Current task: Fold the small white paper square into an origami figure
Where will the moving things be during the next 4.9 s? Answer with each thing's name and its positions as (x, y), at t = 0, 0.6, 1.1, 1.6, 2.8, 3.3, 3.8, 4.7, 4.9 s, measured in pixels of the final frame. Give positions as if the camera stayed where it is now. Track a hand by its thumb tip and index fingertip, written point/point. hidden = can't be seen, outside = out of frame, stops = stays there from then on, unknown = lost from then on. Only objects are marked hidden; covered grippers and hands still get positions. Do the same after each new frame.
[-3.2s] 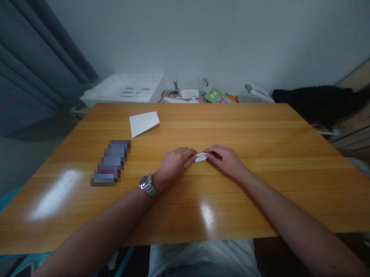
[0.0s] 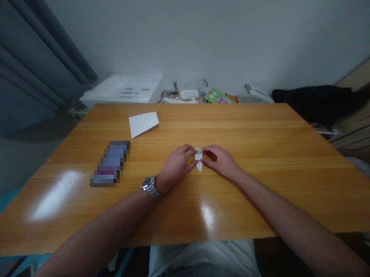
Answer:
left hand: (199, 161)/(198, 155) (197, 160)/(196, 160) (197, 162)/(197, 160) (198, 162)/(197, 160) (195, 166)/(199, 158) (196, 166)/(199, 158) (198, 170)/(201, 159) (200, 166)/(201, 159) (197, 158)/(197, 155)

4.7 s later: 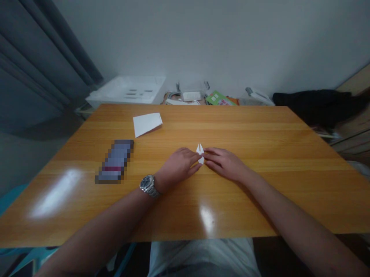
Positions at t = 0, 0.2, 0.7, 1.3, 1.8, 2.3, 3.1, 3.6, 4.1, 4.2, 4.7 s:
left hand: (201, 165)/(202, 158) (199, 158)/(199, 155) (201, 161)/(198, 148) (200, 156)/(197, 144) (201, 155)/(198, 145) (203, 155)/(201, 154) stops
right hand: (207, 162)/(200, 157) (206, 160)/(201, 159) (203, 160)/(204, 154) (203, 159)/(206, 152) (202, 161)/(204, 158) (202, 162)/(203, 159) (202, 161)/(204, 164) (203, 160)/(204, 164) (203, 157)/(205, 163) (204, 156)/(205, 163) (206, 154)/(206, 160)

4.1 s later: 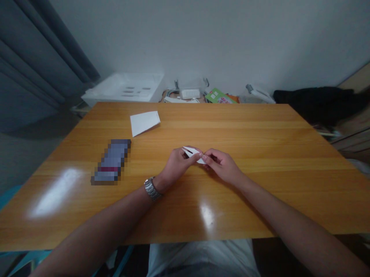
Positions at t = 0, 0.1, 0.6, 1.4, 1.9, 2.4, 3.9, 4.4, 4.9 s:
small white folded origami paper: (195, 155) (196, 155) (200, 150) (201, 152) (203, 154) (204, 157) (208, 164) stops

